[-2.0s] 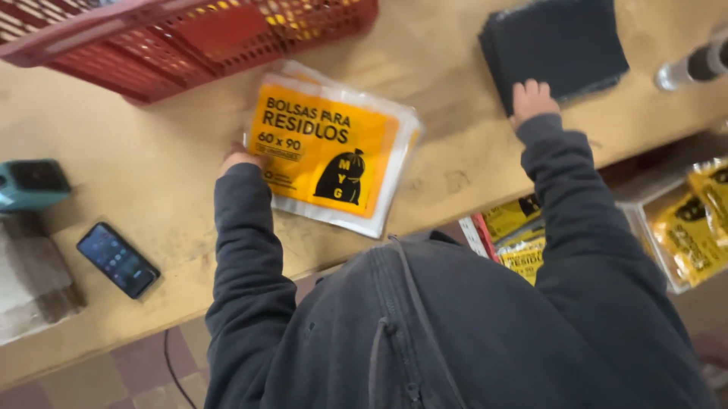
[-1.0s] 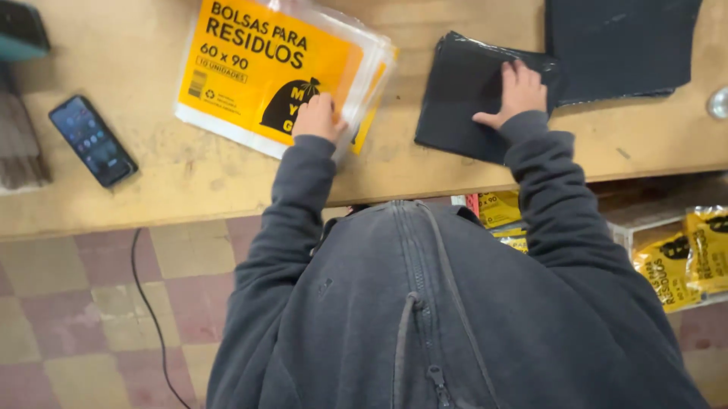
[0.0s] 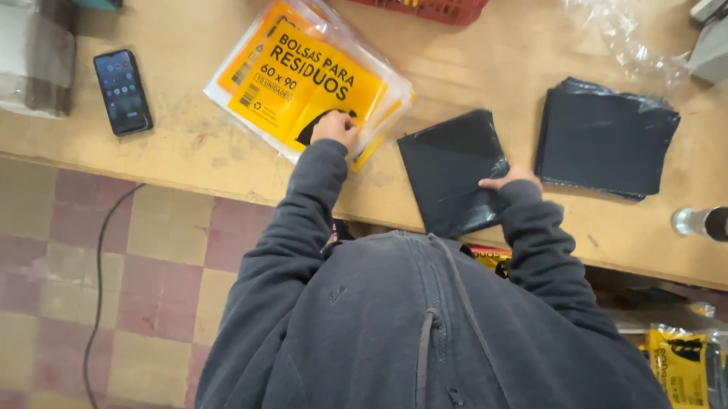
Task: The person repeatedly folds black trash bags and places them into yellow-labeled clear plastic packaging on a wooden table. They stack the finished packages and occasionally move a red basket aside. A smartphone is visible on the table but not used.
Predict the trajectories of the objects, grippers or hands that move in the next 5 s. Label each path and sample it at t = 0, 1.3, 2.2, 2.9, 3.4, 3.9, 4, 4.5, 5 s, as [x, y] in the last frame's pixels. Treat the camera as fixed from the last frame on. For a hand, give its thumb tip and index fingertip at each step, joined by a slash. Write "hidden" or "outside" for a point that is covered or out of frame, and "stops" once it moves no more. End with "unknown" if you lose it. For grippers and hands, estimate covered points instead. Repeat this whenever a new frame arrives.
yellow-labeled clear plastic sleeve: [313, 89] [330, 85] [331, 82] [318, 125] [204, 151] [228, 110] [235, 116] [237, 135] [219, 130]
yellow-labeled clear plastic sleeve: hidden hidden hidden hidden [361, 129] [361, 129] [352, 120] [334, 98] [342, 96]
folded black trash bags: [455, 173] [384, 189] [358, 179] [295, 171] [217, 161] [179, 126] [183, 127] [162, 107] [168, 132]
left hand: [354, 126]/[355, 128] [378, 133]/[375, 116] [300, 169]/[299, 151] [329, 181]/[266, 122] [135, 156]/[130, 151] [219, 150]/[217, 130] [235, 164]/[231, 142] [216, 112]/[219, 109] [332, 128]/[313, 91]
right hand: [481, 181]/[513, 173] [399, 180]/[398, 175] [399, 123]/[406, 124] [326, 113]/[335, 138] [394, 106]/[405, 84] [386, 114]/[398, 93] [391, 100]/[392, 91] [354, 119]/[366, 122] [389, 93]/[414, 65]

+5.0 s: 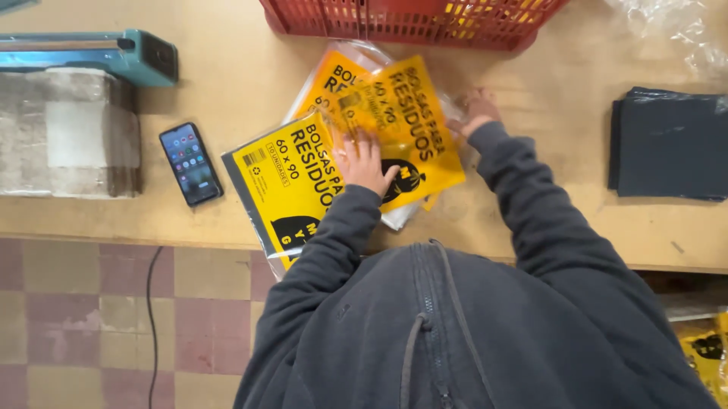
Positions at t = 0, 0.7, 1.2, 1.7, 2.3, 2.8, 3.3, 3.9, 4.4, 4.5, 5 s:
yellow-labeled clear plastic sleeve: [290, 187] [290, 186] [291, 170] stops
yellow-labeled clear plastic sleeve: [400, 134] [441, 139] [454, 135] [431, 107] [432, 115] [434, 122] [438, 122] [431, 122] stops
folded black trash bags: [671, 145] [671, 145] [671, 145] [678, 150] [554, 199] [547, 217] [531, 196] [547, 199] [541, 187] stops
left hand: [398, 168]/[376, 136] [374, 188]/[356, 166] [453, 185]/[454, 147] [445, 148]/[430, 135] [456, 157]/[449, 161] [460, 164]/[455, 168] [469, 158]/[466, 160] [475, 160]/[460, 153] [460, 149]/[455, 146] [462, 149]/[456, 147] [467, 148]/[461, 151]
right hand: [445, 124]/[466, 92] [461, 131]/[485, 116] [484, 138]/[488, 122] [642, 184]/[648, 184] [569, 198]/[601, 166] [588, 222]/[586, 208] [571, 202]/[565, 193] [584, 209]/[578, 199] [576, 196]/[573, 196] [579, 199]/[572, 193] [576, 199]/[570, 190]

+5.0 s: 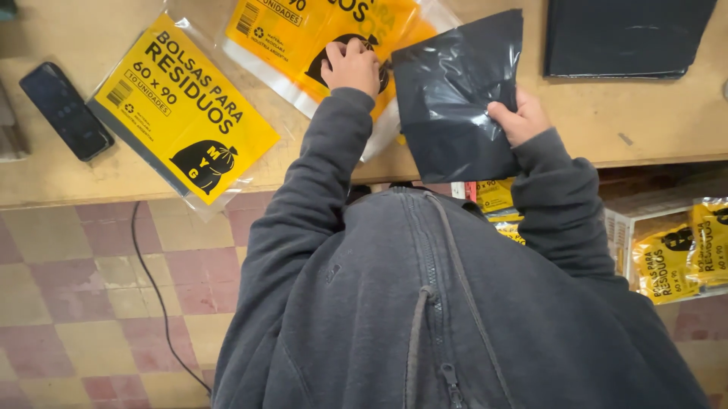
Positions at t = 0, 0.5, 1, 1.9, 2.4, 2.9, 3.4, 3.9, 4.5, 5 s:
yellow-labeled clear plastic sleeve: [324, 28] [338, 30] [329, 26] [343, 33] [336, 28] [379, 94] [234, 58] [175, 114] [189, 129] [189, 129]
yellow-labeled clear plastic sleeve: hidden hidden hidden hidden hidden [337, 74] [337, 74] [337, 74] [342, 60] [325, 16]
folded black trash bags: [457, 99] [415, 117] [424, 120] [406, 122] [387, 122] [426, 167] [261, 78] [132, 162] [145, 169] [145, 169]
folded black trash bags: [623, 36] [623, 36] [623, 36] [623, 36] [623, 36] [623, 36] [623, 36] [643, 21] [500, 103] [516, 112]
left hand: [377, 58]/[374, 63] [393, 72]/[387, 36] [366, 68]/[362, 50] [387, 67]/[390, 43] [324, 93]/[308, 93] [343, 172]/[339, 164] [164, 129]/[170, 92] [248, 159]/[231, 154] [401, 99]/[406, 94] [362, 37]/[367, 30]
right hand: [491, 105]/[487, 94] [430, 114]/[422, 95] [450, 128]/[451, 106] [423, 128]/[419, 101] [427, 28]/[428, 31] [455, 141]/[457, 143] [468, 75]/[468, 48] [567, 71]/[576, 62] [521, 103]/[559, 57] unknown

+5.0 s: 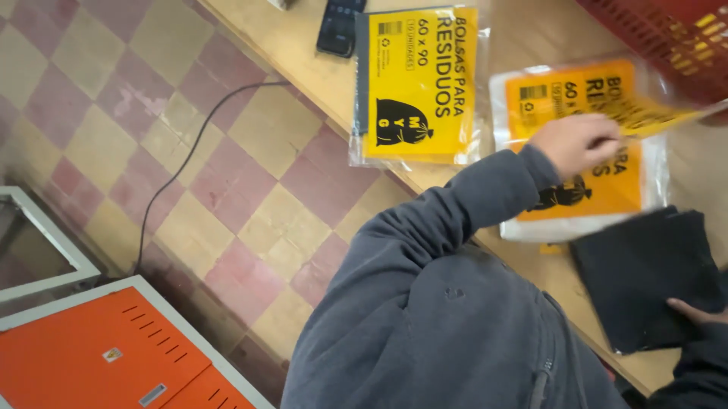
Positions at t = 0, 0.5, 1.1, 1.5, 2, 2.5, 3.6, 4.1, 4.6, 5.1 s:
yellow-labeled clear plastic sleeve: [643, 117] [562, 113] [561, 109] [561, 116] [550, 122] [570, 194] [437, 91] stops
folded black trash bags: [644, 292] [653, 311] [610, 251] [548, 235] [519, 219] [538, 241] [386, 82] stops
folded black trash bags: outside outside outside outside outside outside [647, 294] [621, 283] [627, 297] [614, 306]
left hand: [618, 147]/[620, 145] [589, 187]/[584, 185] [576, 189]/[585, 174] [585, 181]/[589, 177] [491, 168]/[484, 162] [531, 251]/[534, 207] [561, 239]/[560, 227] [597, 270]/[627, 240] [684, 275]/[684, 267] [683, 276]/[682, 266]

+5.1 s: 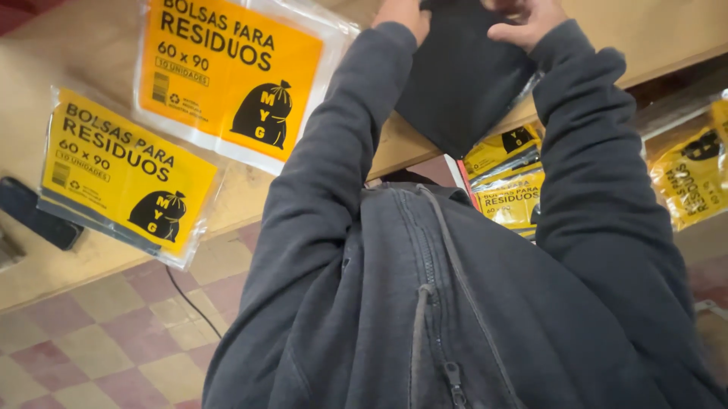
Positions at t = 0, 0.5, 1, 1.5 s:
folded black trash bags: [461, 74] [446, 78] [388, 97] [334, 147]
left hand: [434, 13]/[426, 6] [309, 118]/[293, 114] [286, 97]/[290, 103] [292, 88]/[291, 79]
right hand: [489, 30]/[496, 1] [482, 61]/[486, 39] [435, 92]/[439, 67] [347, 128]/[339, 103]

